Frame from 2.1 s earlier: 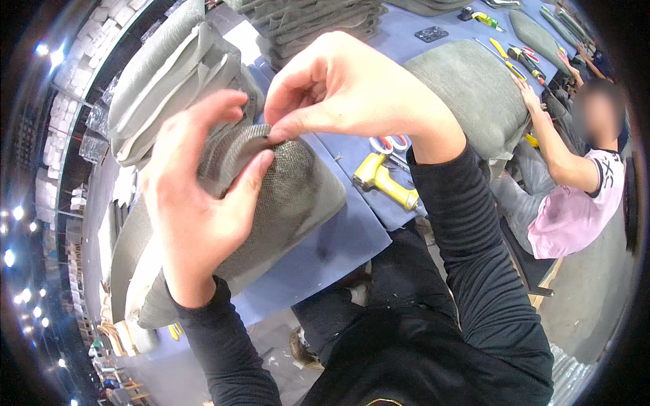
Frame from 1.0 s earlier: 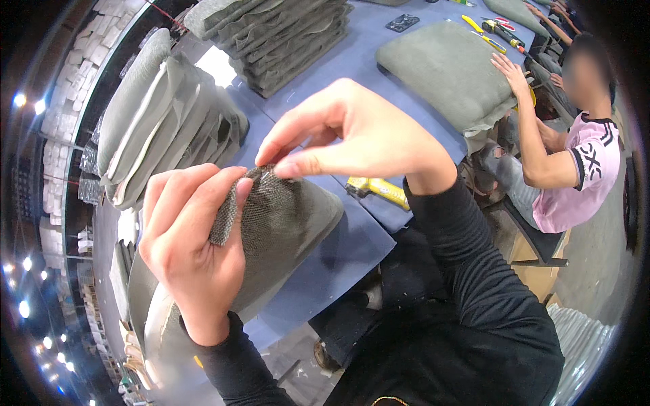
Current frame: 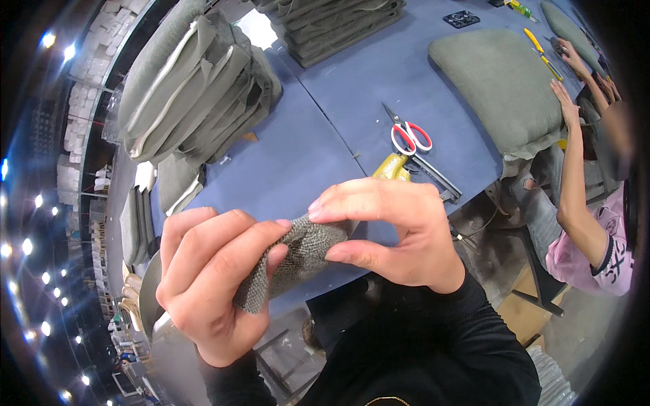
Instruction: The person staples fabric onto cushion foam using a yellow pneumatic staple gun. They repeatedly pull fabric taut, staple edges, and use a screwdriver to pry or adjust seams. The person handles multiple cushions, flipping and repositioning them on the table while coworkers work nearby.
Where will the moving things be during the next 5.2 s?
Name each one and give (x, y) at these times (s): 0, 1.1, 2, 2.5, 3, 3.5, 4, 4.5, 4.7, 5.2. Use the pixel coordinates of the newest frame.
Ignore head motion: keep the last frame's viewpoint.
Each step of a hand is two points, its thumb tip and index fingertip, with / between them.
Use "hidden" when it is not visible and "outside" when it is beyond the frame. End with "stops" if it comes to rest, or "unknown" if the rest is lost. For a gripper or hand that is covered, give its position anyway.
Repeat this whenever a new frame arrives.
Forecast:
gray-green fabric-covered cushion: (284, 266) (287, 264) (256, 275) (267, 292) (250, 230) (222, 256) (226, 239) (217, 244) (208, 242) (213, 245)
left hand: (284, 251)/(275, 224) (283, 269)/(272, 242) (305, 300)/(308, 300) (306, 328)/(328, 332) (284, 304)/(269, 291) (233, 122)/(255, 121) (262, 140)/(268, 113) (252, 140)/(264, 120) (255, 145)/(269, 125) (255, 141)/(267, 117)
right hand: (330, 247)/(319, 213) (342, 254)/(324, 231) (331, 295)/(290, 239) (329, 318)/(309, 235) (274, 209)/(288, 146) (236, 187)/(268, 135) (270, 173)/(293, 140) (241, 177)/(255, 182) (251, 174)/(255, 193) (242, 180)/(269, 182)

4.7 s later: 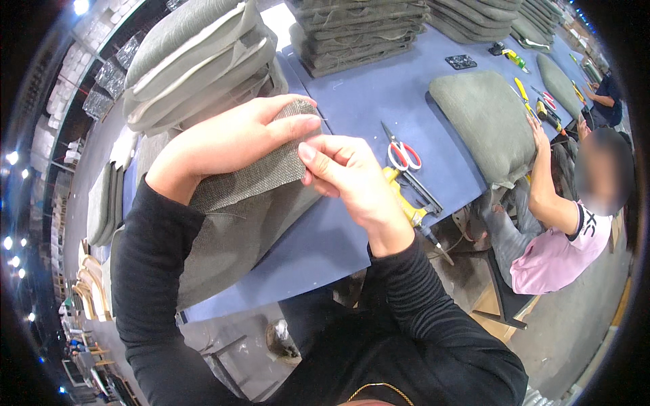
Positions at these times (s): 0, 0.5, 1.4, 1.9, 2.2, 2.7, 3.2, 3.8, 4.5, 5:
gray-green fabric-covered cushion: (234, 211) (237, 215) (236, 185) (286, 164) (322, 208) (252, 282) (232, 194) (274, 177) (208, 225) (237, 238)
yellow and blue screwdriver: (180, 286) (180, 286) (180, 286) (180, 286) (180, 286) (180, 286) (180, 286) (181, 277) (341, 319) (443, 289)
left hand: (310, 125)/(312, 114) (310, 122)/(310, 107) (310, 139)/(293, 144) (299, 144)/(290, 123) (330, 235)/(318, 189) (349, 300)/(361, 268) (384, 182)/(382, 147) (420, 142)/(409, 115) (223, 121)/(230, 121) (314, 172)/(286, 140)
right hand: (302, 148)/(297, 168) (289, 153)/(309, 161) (283, 155)/(284, 181) (283, 175)/(299, 202) (358, 212)/(364, 227) (373, 188)/(373, 205) (345, 242)/(347, 252) (189, 299)/(188, 288) (354, 332)/(339, 298) (419, 315)/(442, 243)

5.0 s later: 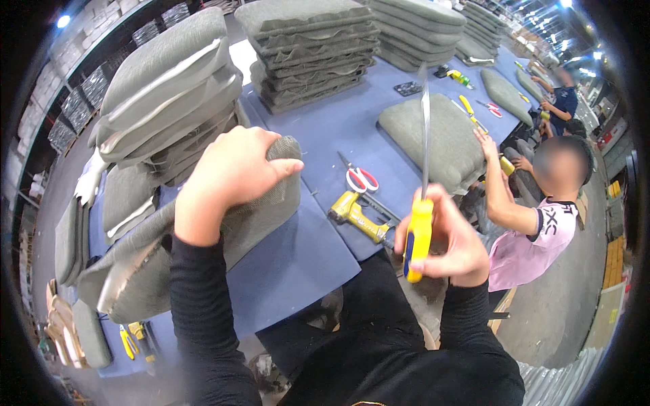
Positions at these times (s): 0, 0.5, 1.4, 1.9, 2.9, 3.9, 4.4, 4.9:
gray-green fabric-covered cushion: (229, 233) (231, 262) (257, 218) (261, 198) (223, 200) (229, 210) (239, 220) (249, 231)
yellow and blue screwdriver: (421, 215) (463, 125) (367, 91) (335, 152) (333, 146) stops
yellow pneumatic staple gun: (361, 216) (361, 216) (361, 216) (361, 216) (368, 193) (332, 147) (332, 145) (352, 165)
left hand: (298, 167)/(271, 147) (323, 197)/(307, 182) (329, 177)/(308, 161) (310, 146)/(287, 129) (290, 116)/(261, 100) (272, 127)/(265, 113) (266, 132)/(263, 107) (283, 145)/(274, 119)
right hand: (409, 266)/(411, 202) (414, 123)/(439, 80) (344, 103)/(356, 86) (324, 164)/(334, 149) (360, 205)/(365, 188) (310, 164)/(311, 147) (315, 168)/(313, 155) (330, 189)/(332, 179)

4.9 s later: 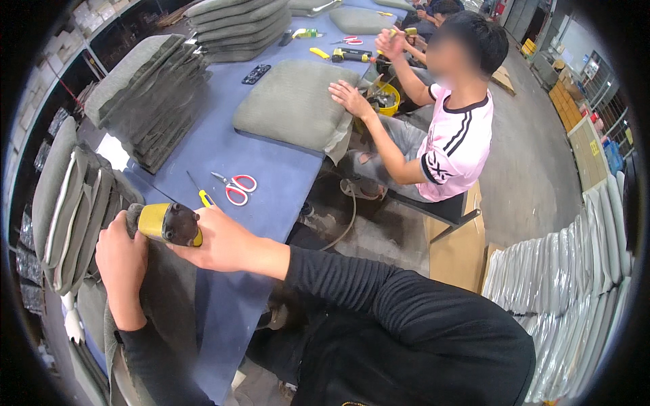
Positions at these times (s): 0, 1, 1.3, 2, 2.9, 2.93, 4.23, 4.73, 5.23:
gray-green fabric-covered cushion: (157, 310) (133, 289) (123, 296) (166, 317) (139, 290) (139, 289) (156, 263) (153, 266) (133, 320)
yellow pneumatic staple gun: (171, 223) (241, 206) stops
left hand: (136, 230)/(121, 212) (96, 320)/(75, 308) outside (146, 402)/(139, 400) (170, 388)/(151, 378) (171, 387)/(151, 378) (177, 380)/(159, 387) (180, 391)/(168, 394) outside/(144, 400)
right hand: (176, 248)/(176, 237) (222, 234)/(214, 220) (138, 225)/(136, 209) (193, 277)/(175, 230) (151, 232)/(155, 173) (149, 234)/(154, 174) (162, 325)/(133, 302) outside/(116, 394) (124, 382)/(114, 381)

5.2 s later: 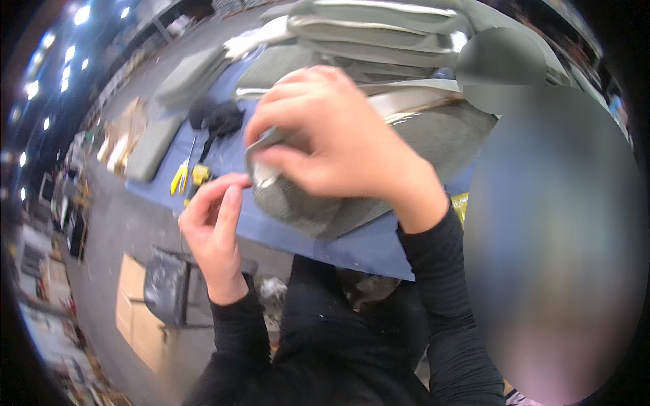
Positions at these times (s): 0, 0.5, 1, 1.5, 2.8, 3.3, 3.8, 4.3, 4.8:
gray-green fabric-covered cushion: (381, 162) (332, 163) (341, 153) (397, 133) (320, 159) (305, 168) (362, 144) (405, 151) (386, 127)
left hand: (233, 187)/(237, 176) (243, 181)/(240, 165) (251, 184)/(252, 165) (239, 171)/(232, 151) (263, 212)/(241, 187) (282, 215)/(259, 186) (263, 226)/(250, 195) (241, 184)/(227, 163) (244, 169)/(261, 150)
right hand: (273, 156)/(264, 137) (274, 145)/(248, 141) (289, 159)/(256, 156) (277, 164)/(262, 147) (301, 163)/(262, 161) (289, 183)/(280, 178) (281, 188)/(261, 183) (248, 184)/(235, 181) (297, 191)/(282, 193)

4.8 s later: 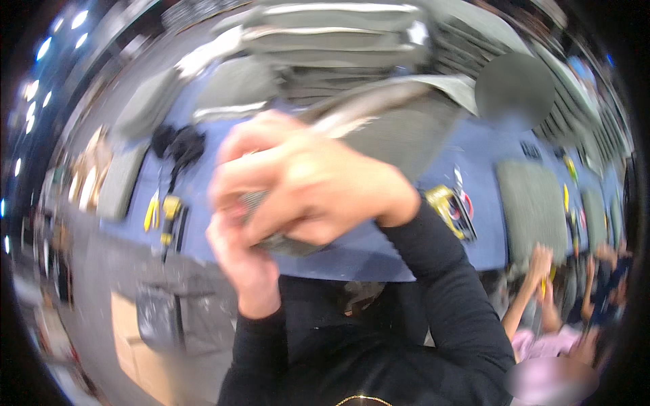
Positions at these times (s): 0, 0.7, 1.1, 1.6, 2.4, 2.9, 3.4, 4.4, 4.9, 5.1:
gray-green fabric-covered cushion: (355, 152) (327, 220) (370, 221) (380, 169) (327, 136) (364, 136) (337, 146) (382, 213) (376, 202) (379, 190)
yellow and blue screwdriver: (442, 152) (442, 152) (442, 152) (442, 152) (442, 152) (436, 153) (405, 171) (187, 287) (115, 271) (189, 247)
left hand: (218, 215)/(231, 190) (287, 255)/(278, 215) (279, 273)/(272, 229) (231, 257)/(237, 210) (443, 184)/(447, 170) (437, 159)/(433, 150) (328, 286)/(328, 283) (179, 313)/(187, 251) (83, 288)/(124, 242) (197, 243)/(215, 226)
right hand: (277, 238)/(262, 243) (287, 309)/(298, 312) (278, 283)/(276, 306) (252, 267)/(269, 283) (196, 175)/(206, 202) (242, 165)/(251, 189) (189, 191)/(203, 209) (307, 288)/(303, 296) (299, 271)/(314, 297) (293, 257)/(318, 293)

